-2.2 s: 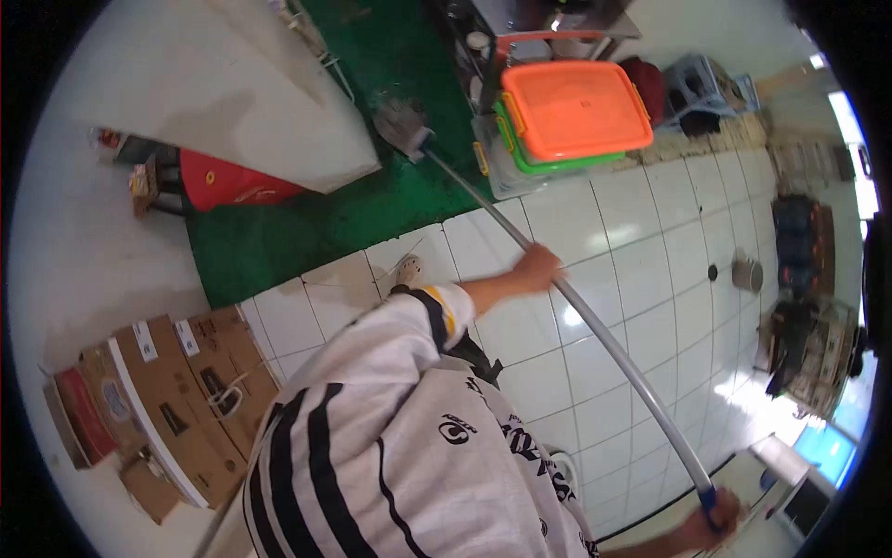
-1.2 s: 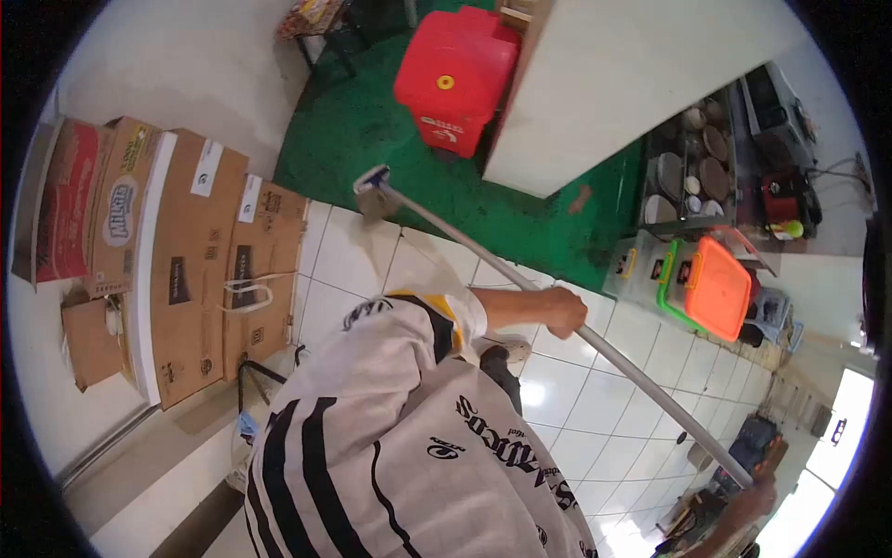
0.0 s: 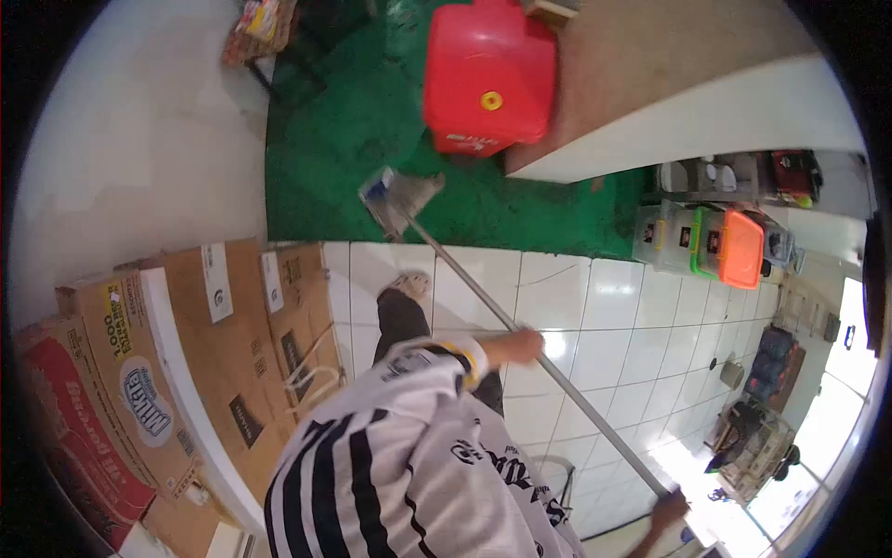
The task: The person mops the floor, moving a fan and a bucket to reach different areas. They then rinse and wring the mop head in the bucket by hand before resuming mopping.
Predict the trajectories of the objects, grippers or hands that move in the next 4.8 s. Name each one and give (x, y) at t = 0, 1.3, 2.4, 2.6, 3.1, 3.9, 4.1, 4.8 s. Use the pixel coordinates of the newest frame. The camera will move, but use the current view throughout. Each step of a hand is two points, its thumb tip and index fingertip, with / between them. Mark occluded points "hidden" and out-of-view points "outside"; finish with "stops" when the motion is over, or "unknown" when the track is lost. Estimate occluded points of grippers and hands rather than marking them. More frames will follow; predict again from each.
string mop with silver and blue handle: (481, 296) (434, 319) (425, 262) (422, 201) (469, 325) (474, 339) (505, 343) (732, 367)
left hand: (529, 350)/(527, 349) (447, 402)/(449, 396) (440, 372)/(440, 369) (432, 258)/(429, 257) (496, 417)/(497, 413) (472, 326)/(470, 322) (470, 313)/(463, 302) (742, 405)/(740, 401)
right hand: (668, 494)/(673, 492) outside (466, 519)/(461, 522) (449, 416)/(453, 404) (559, 557)/(564, 550) (652, 437)/(642, 438) (657, 416)/(648, 421) (801, 491)/(794, 497)

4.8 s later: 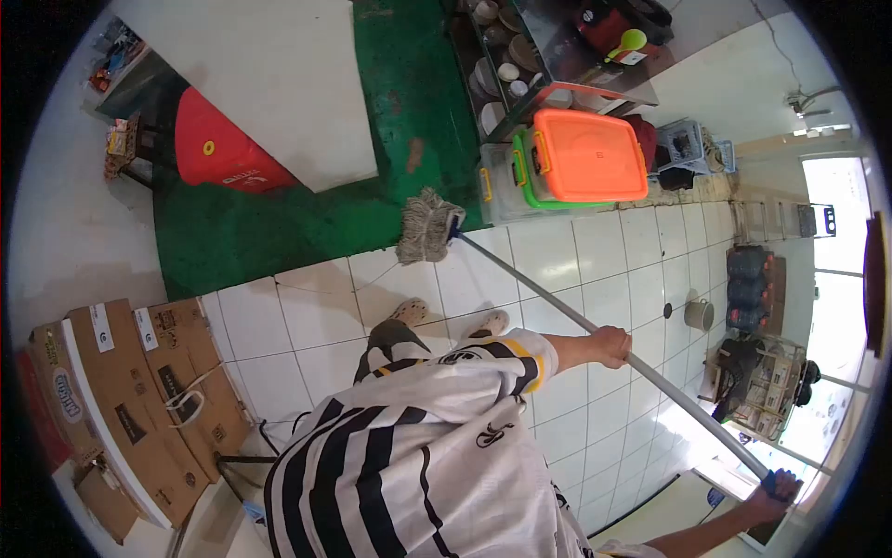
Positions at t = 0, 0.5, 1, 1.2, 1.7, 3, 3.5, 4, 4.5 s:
string mop with silver and blue handle: (557, 304) (527, 273) (644, 311) (598, 305) (332, 364) (353, 406) (459, 379) (462, 377) (704, 388)
left hand: (618, 360)/(614, 353) (539, 298)/(535, 296) (690, 344)/(683, 343) (667, 329)/(664, 328) (349, 342)/(341, 339) (395, 382)/(390, 377) (524, 393)/(521, 391) (460, 368)/(463, 357) (728, 412)/(724, 411)
right hand: (801, 479)/(787, 495) (726, 357)/(721, 367) (841, 413)/(832, 425) (843, 365)/(837, 381) (564, 354)/(555, 366) (595, 373)/(585, 377) (764, 427)/(755, 436) (707, 419)/(695, 423) (731, 434)/(728, 426)

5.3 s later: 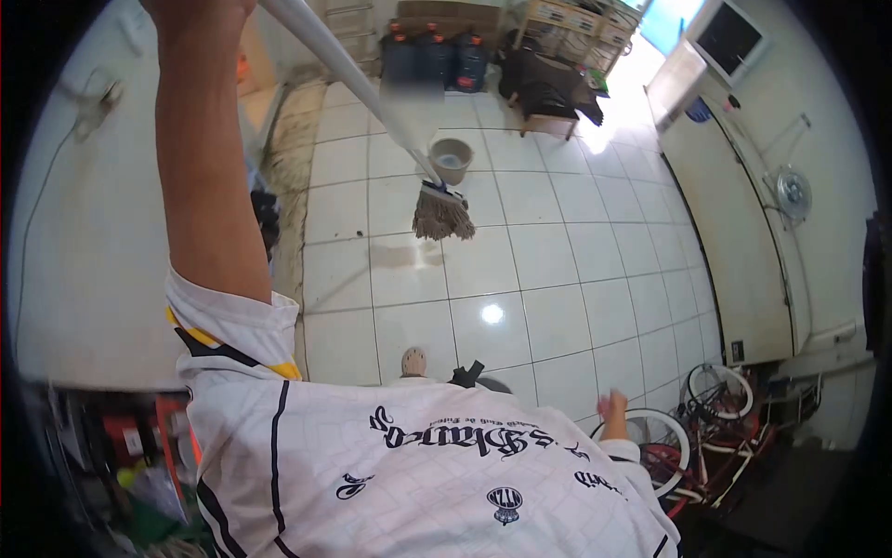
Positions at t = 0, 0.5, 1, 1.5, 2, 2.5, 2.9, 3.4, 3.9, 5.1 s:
string mop with silver and blue handle: (383, 112) (510, 11) (501, 16) outside (486, 21) (560, 54) (672, 124) (745, 152) (759, 191) (772, 202)
grey plastic bucket: (450, 159) (450, 159) (450, 159) (450, 159) (450, 159) (592, 84) (693, 138) (734, 143) (746, 179) (765, 190)
right hand: (610, 389)/(606, 391) (581, 375)/(574, 379) (572, 40)/(572, 36) outside outside outside (662, 69)/(659, 75) (761, 138)/(753, 137) (770, 180)/(765, 180) (786, 194)/(781, 196)

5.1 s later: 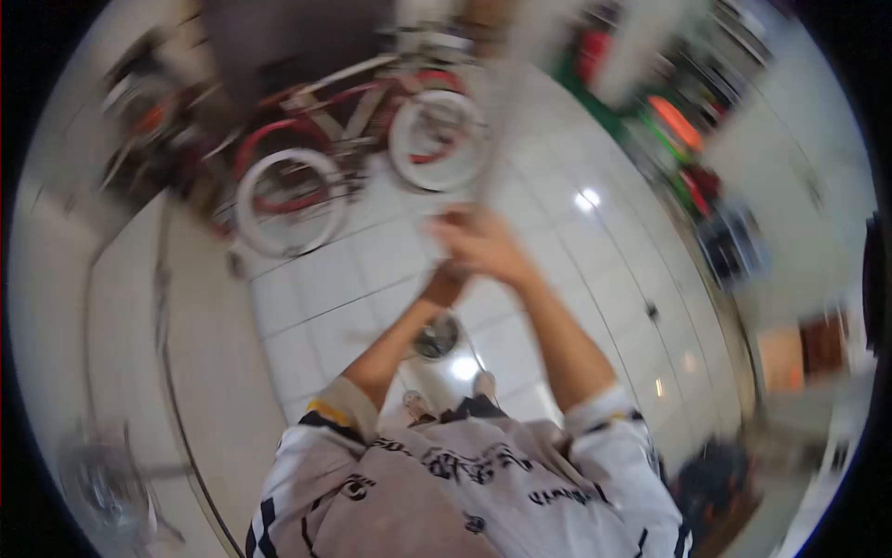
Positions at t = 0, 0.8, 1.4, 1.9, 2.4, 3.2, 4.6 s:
string mop with silver and blue handle: (463, 251) (447, 267) (397, 288) (381, 292) (367, 297) (198, 368) (148, 385)
left hand: (480, 276)/(472, 273) (333, 359)/(316, 350) (123, 493)/(134, 492) (131, 497)/(140, 500) (149, 539)/(158, 540) (173, 529)/(180, 544) (166, 529)/(171, 530)
right hand: (441, 223)/(450, 238) (452, 146)/(445, 138) (423, 165)/(423, 171) (364, 195)/(372, 196) (327, 185)/(342, 181) (168, 370)/(171, 364) (102, 411)/(105, 411)

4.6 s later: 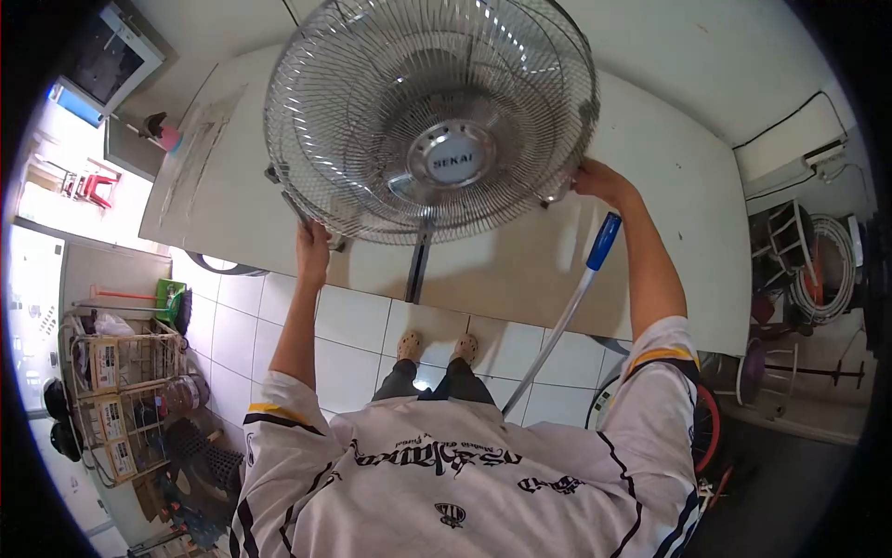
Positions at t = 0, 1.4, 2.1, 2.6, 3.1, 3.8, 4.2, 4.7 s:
string mop with silver and blue handle: (546, 352) (604, 499) outside outside outside outside outside outside
chrome wire-cage fan: (432, 123) (480, 155) (545, 199) stops
left hand: (318, 221)/(320, 219) (446, 263)/(429, 250) (451, 499)/(457, 496) outside outside outside outside outside
right hand: (565, 174)/(564, 165) (732, 452)/(747, 438) unknown

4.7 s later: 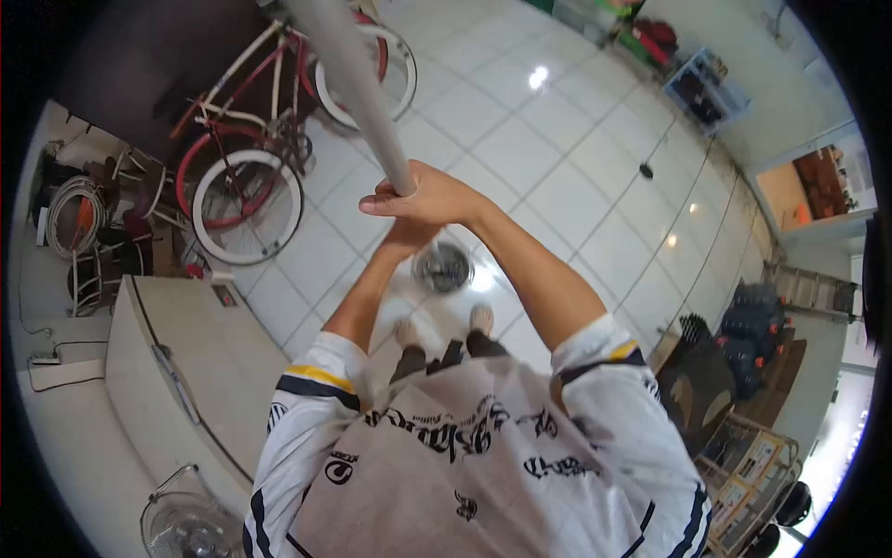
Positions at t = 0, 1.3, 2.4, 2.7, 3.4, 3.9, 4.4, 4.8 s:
string mop with silver and blue handle: (407, 195) (416, 208) (436, 298) (418, 343) (434, 279) (435, 267) (437, 284) (436, 283)
left hand: (439, 212)/(437, 199) (438, 213)/(432, 199) (442, 285)/(443, 297) (429, 276)/(434, 293) (441, 252)/(448, 266) (428, 261)/(443, 257) (431, 278)/(441, 284) (445, 273)/(434, 279)
right hand: (376, 209)/(393, 211) (387, 186)/(395, 195) (440, 276)/(434, 282) (436, 282)/(430, 287) (436, 268)/(430, 277) (462, 270)/(440, 283) (445, 245)/(435, 256) (428, 250)/(431, 260)

